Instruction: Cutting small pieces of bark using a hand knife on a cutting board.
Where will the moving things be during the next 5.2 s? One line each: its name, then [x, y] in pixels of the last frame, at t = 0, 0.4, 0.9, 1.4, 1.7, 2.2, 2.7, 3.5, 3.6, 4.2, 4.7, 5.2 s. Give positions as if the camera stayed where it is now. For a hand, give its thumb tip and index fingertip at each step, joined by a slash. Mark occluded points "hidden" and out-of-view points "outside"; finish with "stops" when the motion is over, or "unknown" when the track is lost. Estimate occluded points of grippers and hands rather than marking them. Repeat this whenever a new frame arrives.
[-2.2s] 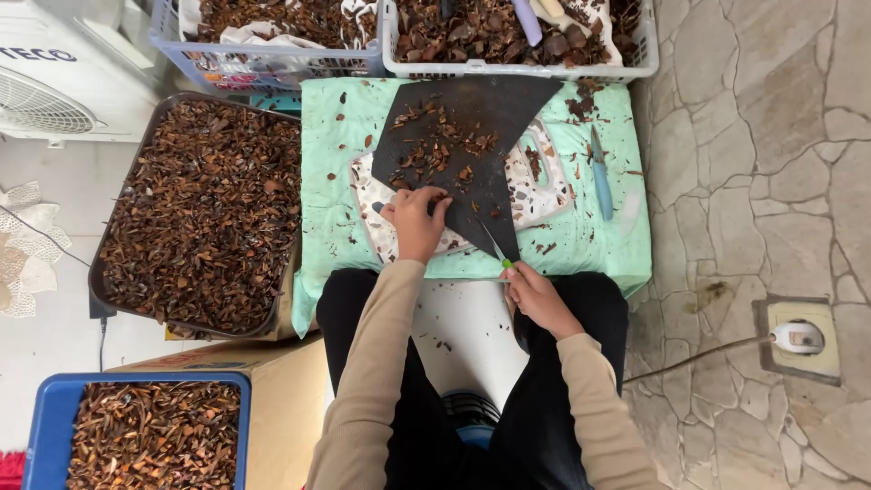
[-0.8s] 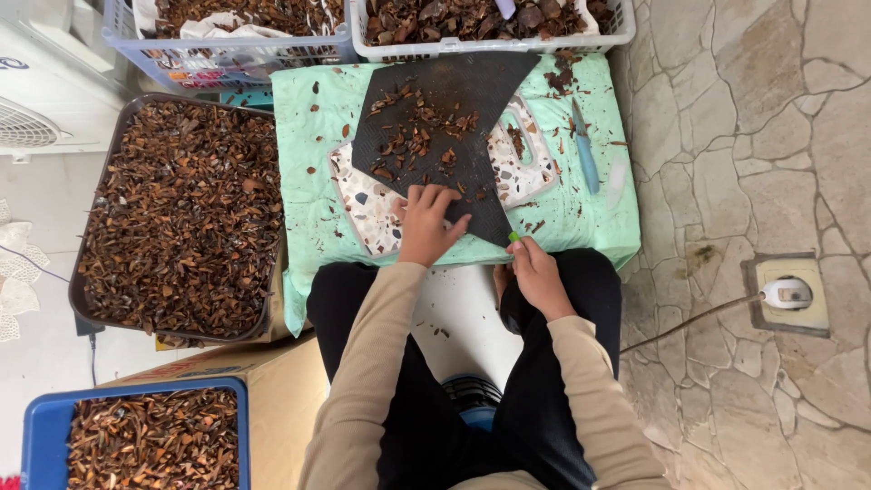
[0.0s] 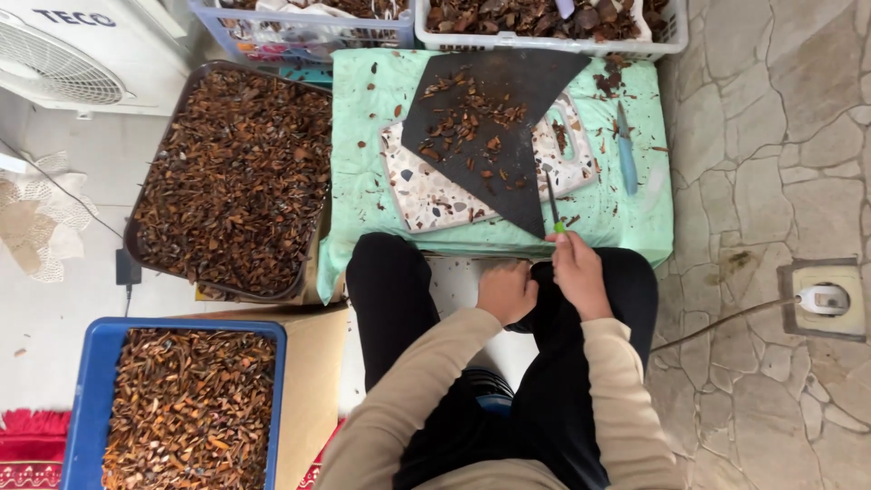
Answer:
green-handled knife: [555, 215] [587, 230] [563, 219] [532, 200] [519, 209] [524, 205] [515, 210] [509, 202] stops
left hand: [534, 281]/[525, 284] [481, 298]/[483, 282] [506, 264]/[499, 270] [485, 184]/[487, 176] [481, 174]/[479, 178] [482, 174]/[480, 175] [487, 179]/[487, 176] [480, 179]/[480, 181] [481, 179]/[479, 182] [477, 191]/[478, 190] [476, 198]/[479, 189] [477, 199]/[479, 191]
right hand: [565, 238]/[546, 243] [597, 251]/[576, 259] [562, 241]/[549, 242] [540, 218]/[525, 227] [531, 224]/[517, 235] [535, 222]/[524, 233] [528, 224]/[518, 234] [516, 212]/[515, 225] [513, 216]/[516, 224] [530, 211]/[517, 229] [506, 214]/[513, 230] [508, 223]/[519, 236]

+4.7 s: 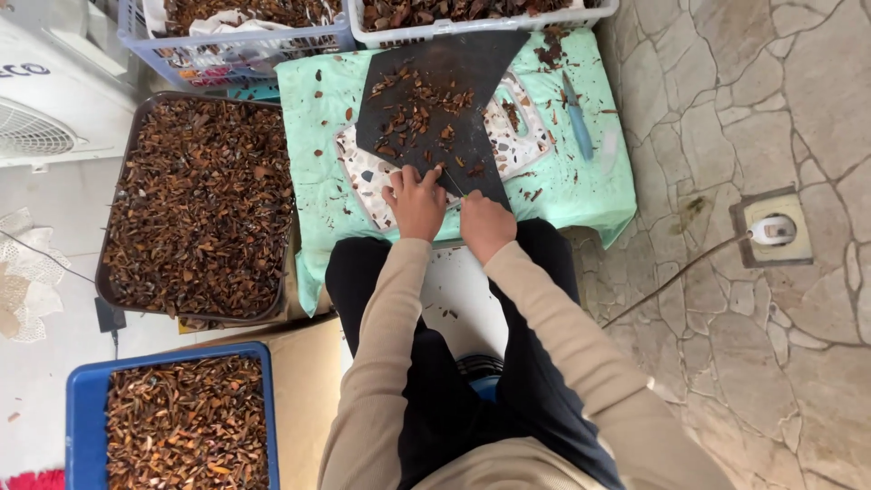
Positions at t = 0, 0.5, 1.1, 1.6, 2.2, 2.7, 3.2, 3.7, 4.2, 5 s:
green-handled knife: [457, 191] [463, 192] [467, 190] [461, 193] [456, 189] [456, 191] [455, 185] [475, 162] [457, 171] [469, 162]
small dark bark piece: [441, 169] [443, 167] [443, 164] [443, 165] [439, 166] [439, 167] [437, 167] [428, 160] [419, 153] [440, 157]
left hand: [434, 187]/[436, 178] [436, 188]/[436, 179] [438, 197]/[437, 177] [438, 199]/[438, 176] [443, 196]/[435, 173] [445, 200]/[436, 173] [437, 202]/[433, 173] [433, 182]/[436, 167] [420, 157]/[417, 155] [440, 167]/[437, 153]
right hand: [465, 198]/[475, 213] [467, 206]/[481, 217] [474, 197]/[481, 221] [467, 202]/[478, 223] [460, 196]/[476, 212] [457, 199]/[472, 215] [468, 195]/[467, 215] [475, 176]/[477, 197] [459, 184]/[461, 204] [472, 174]/[473, 197]

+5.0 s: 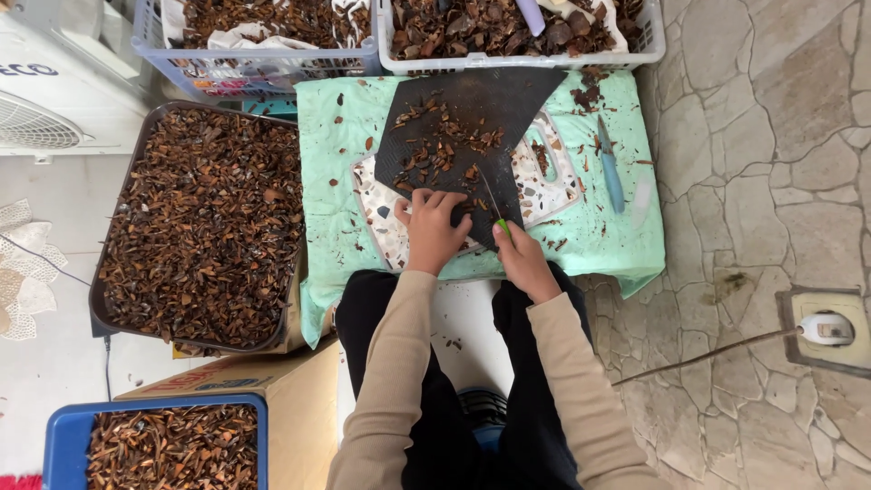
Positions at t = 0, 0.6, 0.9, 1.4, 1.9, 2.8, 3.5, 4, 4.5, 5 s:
green-handled knife: [497, 212] [483, 234] [483, 241] [485, 242] [486, 242] [483, 242] stops
small dark bark piece: [465, 204] [467, 212] [467, 215] [470, 213] [471, 213] [448, 206] [456, 214] stops
left hand: [465, 214]/[463, 200] [466, 214]/[466, 217] [467, 216]/[466, 217] [470, 218]/[468, 215] [467, 218]/[465, 215] [446, 208]/[447, 206] [459, 224]/[454, 211] [460, 215]/[459, 215] stops
right hand: [499, 225]/[497, 249] [492, 247]/[491, 268] [491, 257]/[488, 273] [491, 255]/[489, 270] [490, 256]/[491, 275] [488, 254]/[487, 272] [487, 252]/[486, 271] [483, 253]/[485, 267] stops

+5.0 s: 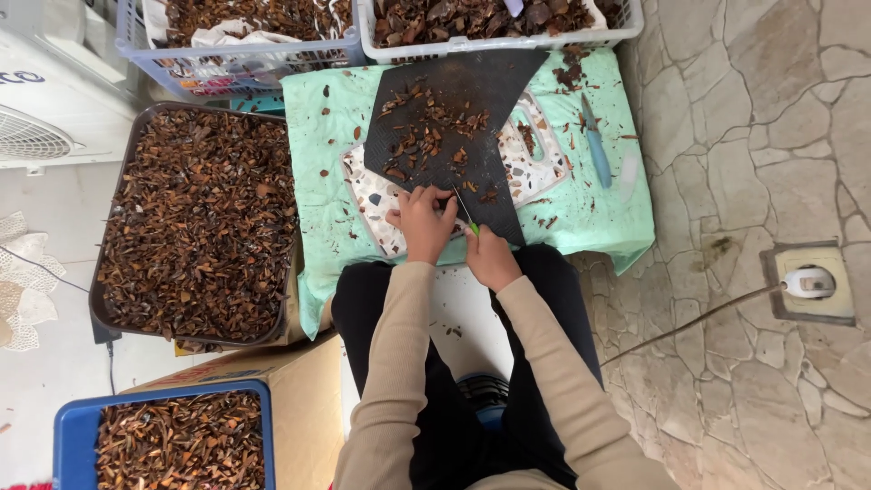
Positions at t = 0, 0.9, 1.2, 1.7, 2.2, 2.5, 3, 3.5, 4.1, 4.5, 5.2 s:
green-handled knife: [468, 219] [481, 218] [499, 209] [541, 216] [574, 227] [576, 226] [574, 224] [580, 219] [580, 209] [537, 202] [506, 177]
left hand: [451, 200]/[447, 200] [446, 193]/[442, 195] [447, 200]/[436, 199] [446, 232]/[444, 228] [446, 207]/[437, 205] [488, 210]/[484, 200] [423, 168]/[419, 167] [513, 213]/[512, 176] [431, 135]/[440, 120] [378, 132]/[378, 125] [442, 128]/[442, 131]
right hand: [472, 227]/[473, 246] [481, 231]/[484, 229] [489, 237]/[498, 221] [519, 248]/[532, 231] [550, 256]/[563, 238] [555, 259]/[566, 239] [557, 258]/[565, 236] [562, 252]/[569, 232] [563, 238]/[567, 223] [541, 223]/[531, 223] [506, 186]/[508, 186]

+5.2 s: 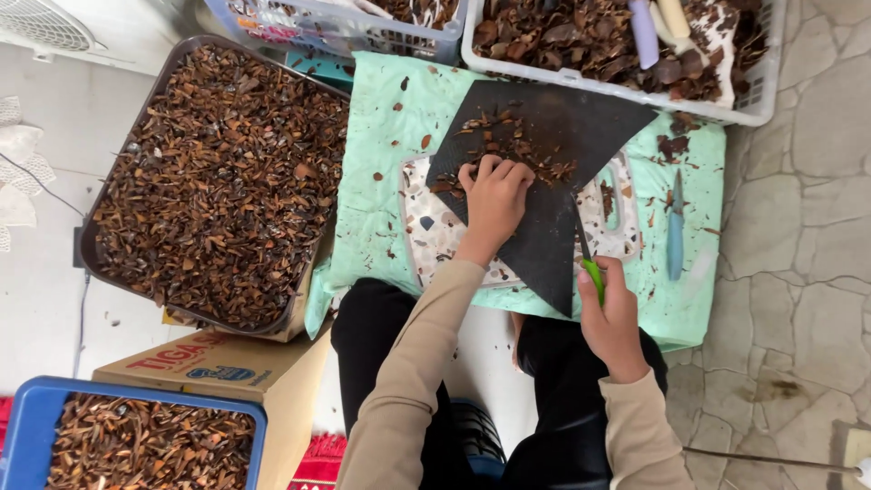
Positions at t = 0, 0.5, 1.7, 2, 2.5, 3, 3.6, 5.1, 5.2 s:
green-handled knife: [588, 261] [589, 259] [563, 286] [541, 273] [534, 267] [570, 268] [550, 279] stops
small brown bark chip: hidden [487, 114] [535, 243] [533, 239] stops
left hand: [527, 176]/[527, 181] [492, 124]/[488, 110] [528, 267]/[530, 247] [526, 267]/[526, 243] [524, 264]/[528, 243] [514, 250]/[520, 242] [521, 243]/[524, 241] [524, 266]/[526, 242] [524, 266]/[526, 243]
right hand: [586, 274]/[584, 269] [588, 276]/[585, 271] [571, 309]/[564, 301] [551, 309]/[556, 295] [539, 291]/[549, 278] [572, 286]/[563, 292] [555, 296]/[556, 300] [549, 301]/[553, 299] [549, 301]/[552, 299]

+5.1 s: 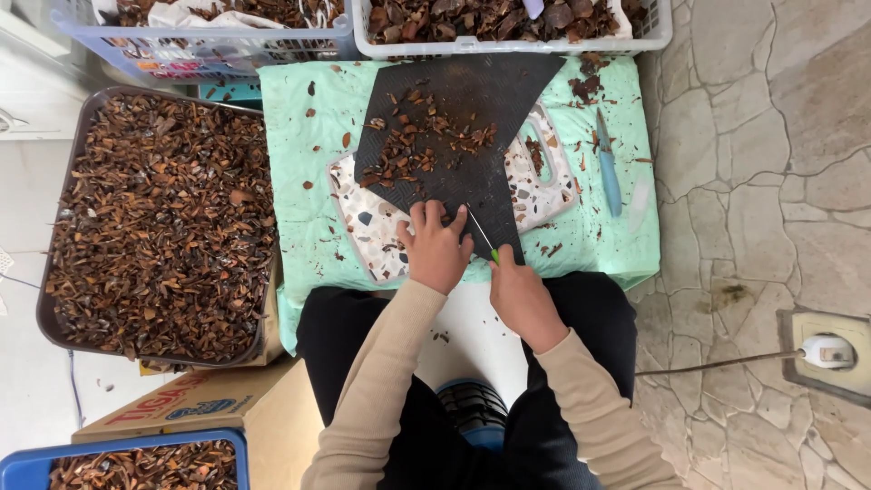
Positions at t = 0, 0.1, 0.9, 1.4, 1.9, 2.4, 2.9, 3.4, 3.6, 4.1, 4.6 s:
left hand: [464, 239]/[461, 215] [464, 238]/[461, 216] [466, 249]/[460, 217] [460, 252]/[460, 222] [457, 246]/[458, 214] [451, 255]/[459, 222] [453, 255]/[459, 221] [455, 255]/[459, 222] [452, 259]/[459, 225] [450, 258]/[459, 222] [444, 254]/[460, 221]
right hand: [493, 266]/[499, 263] [493, 266]/[499, 263] [487, 266]/[495, 249] [488, 252]/[493, 264] [484, 251]/[491, 263] [500, 261]/[498, 269] [490, 251]/[493, 269] [480, 252]/[489, 261] [482, 265]/[489, 273] [483, 263]/[492, 273] [487, 259]/[493, 270]

